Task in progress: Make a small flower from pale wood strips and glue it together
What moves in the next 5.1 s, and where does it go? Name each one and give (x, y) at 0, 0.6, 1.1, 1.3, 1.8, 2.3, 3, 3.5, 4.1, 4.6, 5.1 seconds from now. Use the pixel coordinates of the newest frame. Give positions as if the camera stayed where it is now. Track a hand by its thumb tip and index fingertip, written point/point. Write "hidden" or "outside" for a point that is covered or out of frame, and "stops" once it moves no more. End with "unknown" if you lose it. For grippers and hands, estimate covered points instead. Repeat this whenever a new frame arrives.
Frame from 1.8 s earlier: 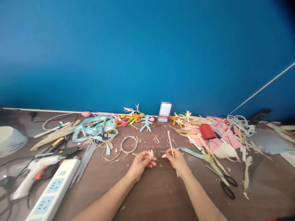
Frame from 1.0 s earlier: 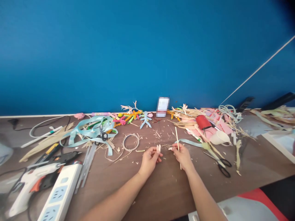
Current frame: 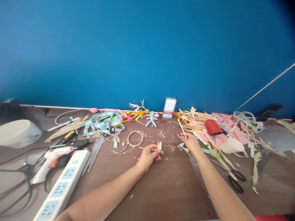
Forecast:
long thin wooden stick: (186, 136) (163, 150) (167, 159) (168, 160) (174, 153) (176, 150) (181, 145) (176, 149) (173, 152) stops
small pale wood petal bundle: (159, 146) (161, 149) (162, 153) (163, 154) (164, 152) (167, 152) (165, 151) (163, 149) (163, 154) (163, 155) (164, 152)
small pale wood scrap: (181, 144) (187, 150) stops
left hand: (162, 149)/(161, 150) (163, 151)/(162, 154) (164, 155)/(162, 158) (165, 156)/(163, 159) (164, 154)/(161, 158) (163, 153)/(164, 155) (164, 153)/(161, 154) (163, 151)/(161, 153) (161, 156)/(162, 156) (164, 155)/(162, 157) (162, 153)/(161, 154)
right hand: (182, 136)/(181, 134) (162, 150)/(162, 157) (163, 150)/(168, 165) (164, 153)/(171, 166) (173, 145)/(172, 156) (168, 151)/(171, 155) (172, 146)/(172, 147) (168, 152)/(170, 155) (164, 152)/(166, 156) (165, 154)/(164, 155) (163, 154)/(164, 154)

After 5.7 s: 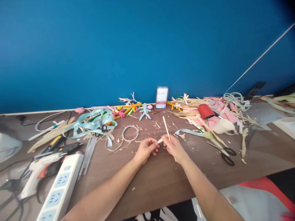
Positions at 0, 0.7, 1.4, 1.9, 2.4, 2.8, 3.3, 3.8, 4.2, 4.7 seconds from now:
long thin wooden stick: (170, 139) (165, 150) (178, 145) (174, 162) (174, 162) (187, 148) stops
black-handled scissors: (223, 152) (223, 152) (223, 152) (223, 152) (223, 152) (223, 152) (227, 153) (222, 169) (187, 176) (168, 159)
pale green ribbon strip: (212, 138) (212, 138) (212, 138) (212, 138) (212, 138) (212, 138) (212, 138) (212, 146) (213, 150) (213, 150)
right hand: (162, 138)/(162, 141) (162, 142)/(167, 155) (178, 143)/(177, 142) (162, 144)/(161, 146) (177, 162)/(178, 166) (212, 146)/(210, 146) (233, 156)/(231, 158) (222, 169)/(223, 179) (186, 179)/(187, 186) (166, 159)/(167, 164)

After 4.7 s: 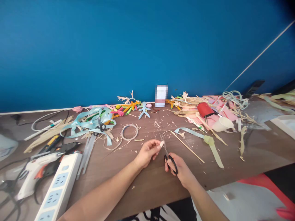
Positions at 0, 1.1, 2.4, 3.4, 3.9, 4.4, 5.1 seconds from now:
small pale wood petal bundle: (162, 144) (162, 145) (161, 149) (166, 152) (169, 152) (164, 145) (169, 141)
black-handled scissors: (168, 157) (169, 158) (180, 157) (219, 147) (219, 149) stops
left hand: (161, 146)/(161, 146) (162, 147)/(162, 146) (164, 150)/(163, 150) (167, 155)/(166, 155) (168, 154)/(166, 152) (155, 144)/(155, 140) (142, 145)/(143, 146)
right hand: (166, 158)/(167, 163) (165, 160)/(169, 165) (185, 161)/(187, 160) (219, 147)/(227, 153) (180, 151)/(178, 145) (165, 143)/(164, 147) (166, 141)/(166, 143)

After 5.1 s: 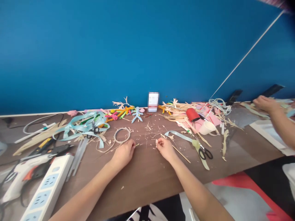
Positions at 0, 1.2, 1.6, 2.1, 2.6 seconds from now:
small pale wood petal bundle: (157, 142) (154, 140) (162, 138) (159, 140) (149, 146)
white hot glue gun: (24, 170) (24, 170) (27, 169) outside (122, 147)
left hand: (133, 147)/(134, 148) (108, 158)/(109, 147) (22, 184)/(13, 191) outside (102, 183)/(104, 160)
right hand: (156, 143)/(157, 145) (155, 141)/(155, 140) (164, 140)/(164, 134) (158, 140)/(159, 135) (105, 158)/(103, 153)

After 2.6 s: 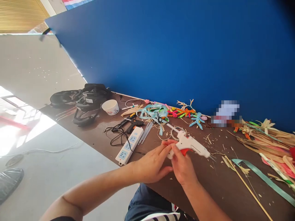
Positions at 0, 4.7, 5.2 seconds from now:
white hot glue gun: (187, 144) hidden outside

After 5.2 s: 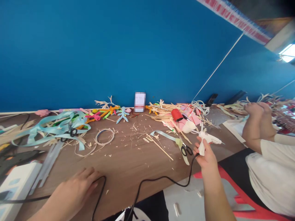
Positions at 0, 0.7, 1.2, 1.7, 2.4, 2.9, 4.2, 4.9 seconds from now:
white hot glue gun: (205, 139) (191, 143) (226, 157) (213, 143) (159, 119) (178, 119) (192, 144) (193, 142)
short light blue ribbon: (164, 134) (164, 134) (164, 134) (164, 134) (164, 134) (164, 134) (158, 126) (158, 126)
right hand: (203, 138)/(197, 138) (187, 149)/(188, 147) (212, 157)/(212, 156) (212, 148)/(212, 146) (159, 126)/(159, 123) (172, 125)/(172, 123) (188, 149)/(189, 147) (193, 147)/(195, 146)

